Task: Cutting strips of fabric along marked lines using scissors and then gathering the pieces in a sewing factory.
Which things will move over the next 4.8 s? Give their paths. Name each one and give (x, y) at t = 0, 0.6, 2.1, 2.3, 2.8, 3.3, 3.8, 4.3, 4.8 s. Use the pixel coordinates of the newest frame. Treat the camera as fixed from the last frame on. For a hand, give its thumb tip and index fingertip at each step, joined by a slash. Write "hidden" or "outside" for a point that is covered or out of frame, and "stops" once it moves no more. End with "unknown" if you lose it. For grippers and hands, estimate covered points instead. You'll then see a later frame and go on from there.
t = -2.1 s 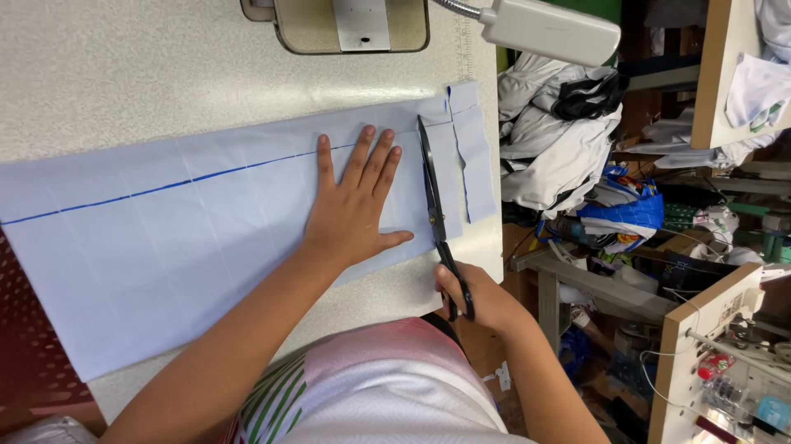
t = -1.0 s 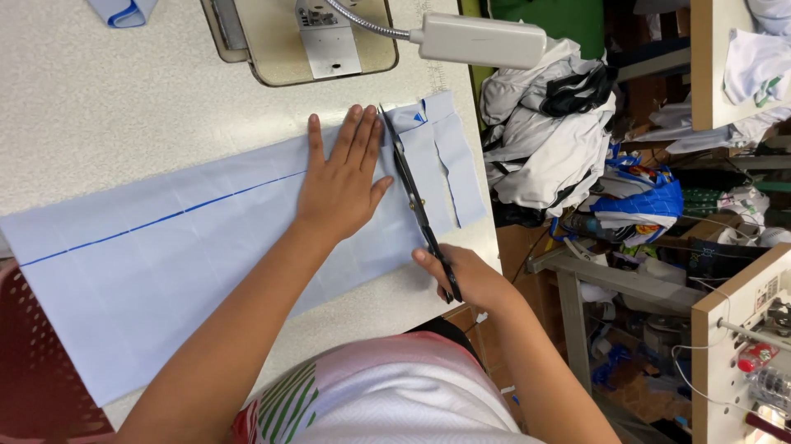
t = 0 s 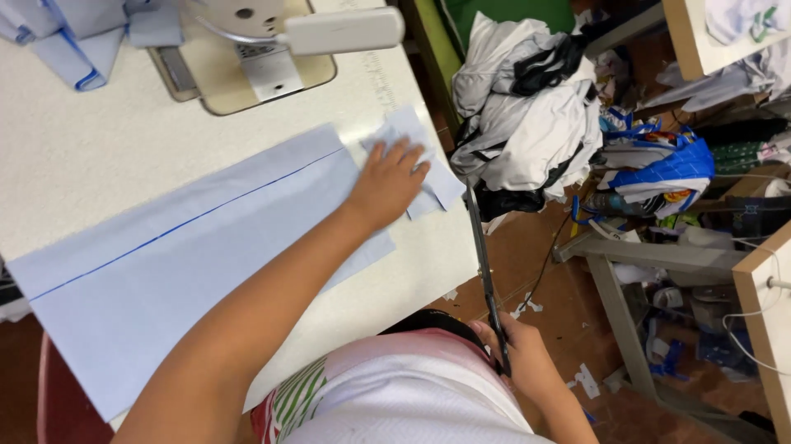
black tailor scissors: (487, 281) (454, 315) (424, 319) (421, 315) (426, 310) (465, 329) (423, 305) (423, 305) (406, 273)
light blue fabric sheet with blue stripe: (204, 261) (204, 261) (220, 261) (222, 259) (223, 258) (225, 264) (230, 256) (227, 260) (212, 264)
bunch of light blue fabric strips: (414, 160) (140, 109) stops
left hand: (411, 182)/(427, 163) (280, 193)/(287, 163) (291, 206)/(280, 202) (291, 197)/(285, 197) (290, 194)/(288, 191) (325, 240)/(303, 197) (332, 236)/(308, 192) (336, 241)/(307, 193) (344, 252)/(306, 191)
right hand: (474, 324)/(477, 340) (458, 368)/(477, 384) (420, 375)/(440, 379) (419, 375)/(439, 377) (423, 372)/(440, 377) (463, 370)/(462, 393) (427, 357)/(434, 357) (423, 354)/(441, 368) (408, 320)/(420, 339)

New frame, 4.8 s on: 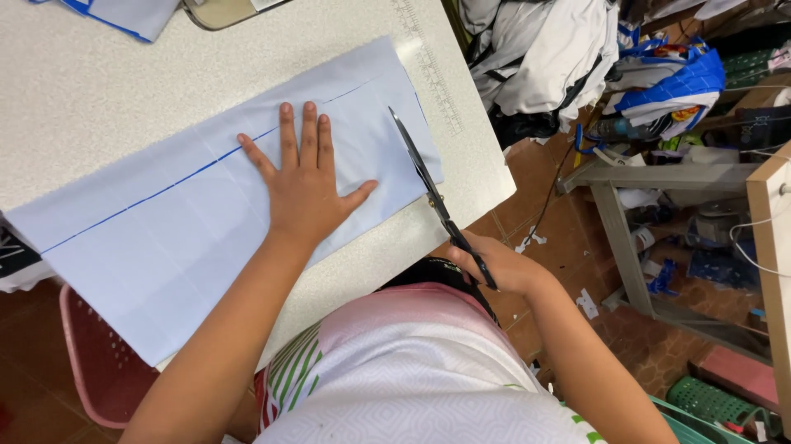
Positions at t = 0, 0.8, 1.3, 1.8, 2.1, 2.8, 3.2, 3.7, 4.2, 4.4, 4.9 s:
black tailor scissors: (438, 201) (413, 160) (417, 162) (399, 138) (437, 183) (443, 197) (397, 152) (394, 153) (473, 281) (454, 302) (424, 276)
light blue fabric sheet with blue stripe: (235, 203) (223, 205) (223, 208) (221, 207) (222, 221) (234, 237) stops
left hand: (372, 182)/(324, 116) (369, 180)/(321, 114) (368, 181)/(321, 116) (368, 182)/(321, 118) (368, 187)/(320, 123) (368, 207)/(321, 146) (369, 205)/(321, 146) (369, 207)/(320, 147) (342, 190)/(310, 148) stops
right hand: (446, 247)/(455, 267) (419, 201)/(435, 232) (417, 206)/(445, 232) (406, 184)/(432, 217) (450, 213)/(473, 253) (463, 231)/(481, 265) (402, 192)/(429, 224) (395, 198)/(424, 224) (478, 323)/(486, 348) (460, 342)/(464, 355) (427, 328)/(444, 323)

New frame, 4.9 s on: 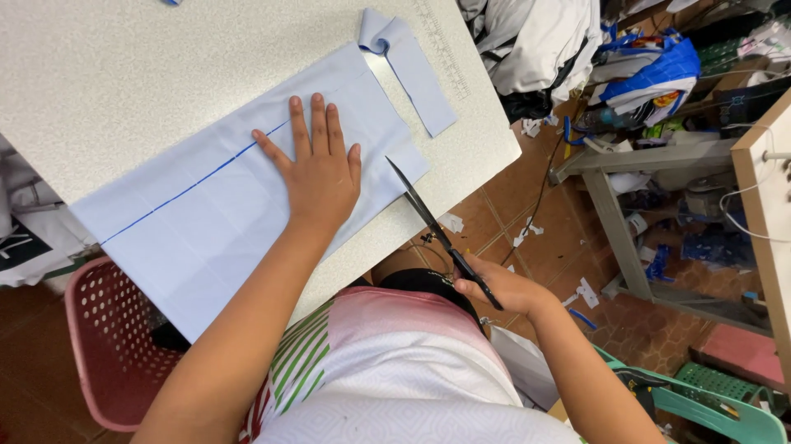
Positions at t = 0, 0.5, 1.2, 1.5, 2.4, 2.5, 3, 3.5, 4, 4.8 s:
black tailor scissors: (440, 234) (443, 235) (440, 238) (423, 209) (403, 186) (397, 175) (411, 180) (380, 143) (382, 130) (539, 222)
light blue fabric sheet with blue stripe: (253, 197) (252, 199) (248, 201) (244, 201) (241, 206) (241, 204) (236, 217) (227, 199) (242, 201) (330, 173)
bunch of light blue fabric strips: (414, 74) (414, 74) (414, 74) (414, 74) (414, 74) (414, 74) (414, 74) (414, 74) (414, 74) (418, 97)
left hand: (355, 146)/(330, 109) (356, 147)/(331, 108) (353, 144)/(330, 107) (352, 144)/(329, 107) (353, 146)/(327, 106) (354, 145)/(328, 106) (357, 145)/(328, 100) (356, 137)/(327, 96) (363, 142)/(332, 99) (409, 94)/(422, 79)
right hand: (448, 282)/(462, 281) (448, 281)/(461, 282) (450, 281)/(465, 292) (434, 255)/(445, 269) (408, 229)/(430, 251) (399, 219)/(424, 244) (424, 215)/(440, 244) (387, 190)/(412, 211) (388, 178)/(420, 208) (565, 265)/(530, 239)

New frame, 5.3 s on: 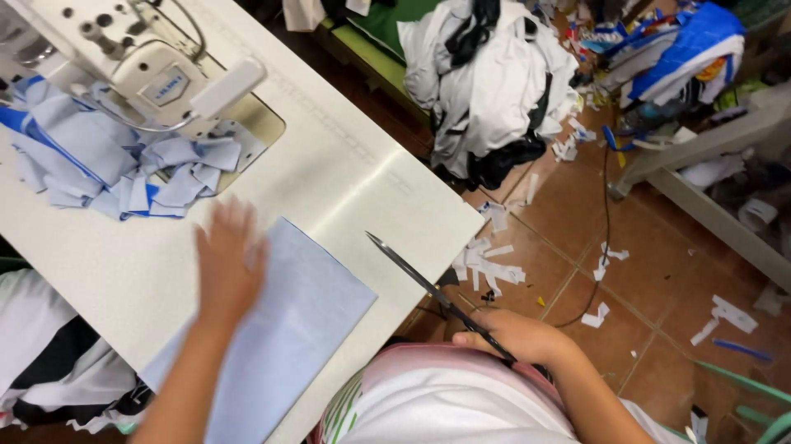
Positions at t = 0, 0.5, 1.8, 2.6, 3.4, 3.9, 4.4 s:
black tailor scissors: (439, 296) (451, 268) (452, 255) (503, 288) (485, 281) (487, 285) (453, 263)
light blue fabric sheet with blue stripe: (272, 339) (271, 298) (303, 258) (300, 279) (301, 279) (297, 281) (294, 285)
left hand: (262, 241)/(249, 206) (343, 232)/(317, 193) (293, 224)/(283, 213) (392, 253)/(358, 216) (405, 263)/(371, 219) stops
right hand: (453, 337)/(475, 346) (455, 305)/(470, 320) (462, 294)/(488, 307) (525, 318)/(542, 341) (503, 332)/(520, 325) (504, 332)/(535, 337) (470, 300)/(487, 311)

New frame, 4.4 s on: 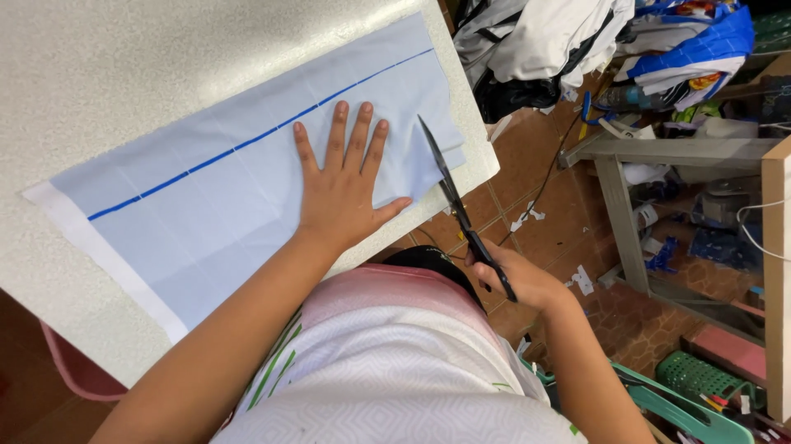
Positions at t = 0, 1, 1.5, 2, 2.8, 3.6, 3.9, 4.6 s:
black tailor scissors: (459, 210) (463, 210) (458, 207) (449, 178) (436, 146) (479, 262) (471, 297) (455, 259)
light blue fabric sheet with blue stripe: (260, 179) (256, 175) (256, 177) (253, 175) (246, 180) (237, 188) (243, 186) (243, 190)
left hand: (412, 200)/(386, 122) (410, 193)/(405, 130) (409, 195)/(402, 129) (410, 194)/(400, 127) (408, 192)/(398, 125) (371, 196)/(351, 129) (375, 220)/(337, 139) (379, 220)/(342, 136)
right hand: (470, 261)/(470, 269) (467, 261)/(469, 267) (459, 259)/(471, 274) (454, 225)/(463, 251) (443, 193)/(458, 228) (474, 315)/(492, 328) (477, 340)/(478, 353) (460, 315)/(467, 313)

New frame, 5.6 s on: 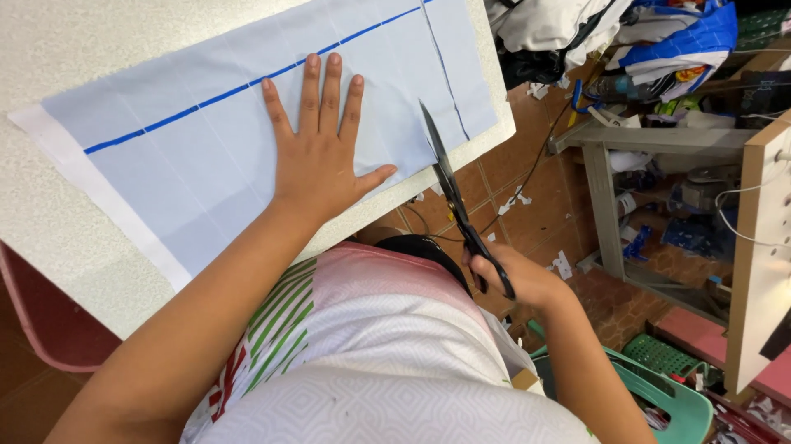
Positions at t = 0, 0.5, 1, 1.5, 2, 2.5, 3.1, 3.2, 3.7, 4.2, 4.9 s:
black tailor scissors: (456, 206) (442, 169) (429, 137) (436, 139) (409, 89) (460, 264) (431, 238) (437, 248) (439, 249) (421, 223) (435, 229)
light blue fabric sheet with blue stripe: (250, 130) (244, 127) (239, 125) (237, 133) (229, 131) (226, 139) (227, 145) (227, 144) (228, 145) (226, 142) (220, 140)
left hand: (397, 168)/(360, 73) (394, 164)/(358, 70) (393, 163)/(359, 69) (393, 162)/(362, 69) (391, 162)/(360, 73) (353, 190)/(313, 106) (357, 194)/(314, 102) (355, 194)/(313, 101) (360, 203)/(316, 102) (360, 202)/(315, 101) (353, 181)/(316, 101)
right hand: (470, 260)/(467, 271) (442, 224)/(459, 240) (431, 187)/(448, 211) (450, 189)/(457, 222) (410, 145)/(435, 186) (465, 320)/(468, 328) (440, 298)/(446, 297) (446, 305)/(455, 304) (440, 303)/(463, 319) (432, 282)/(432, 280) (446, 285)/(446, 290)

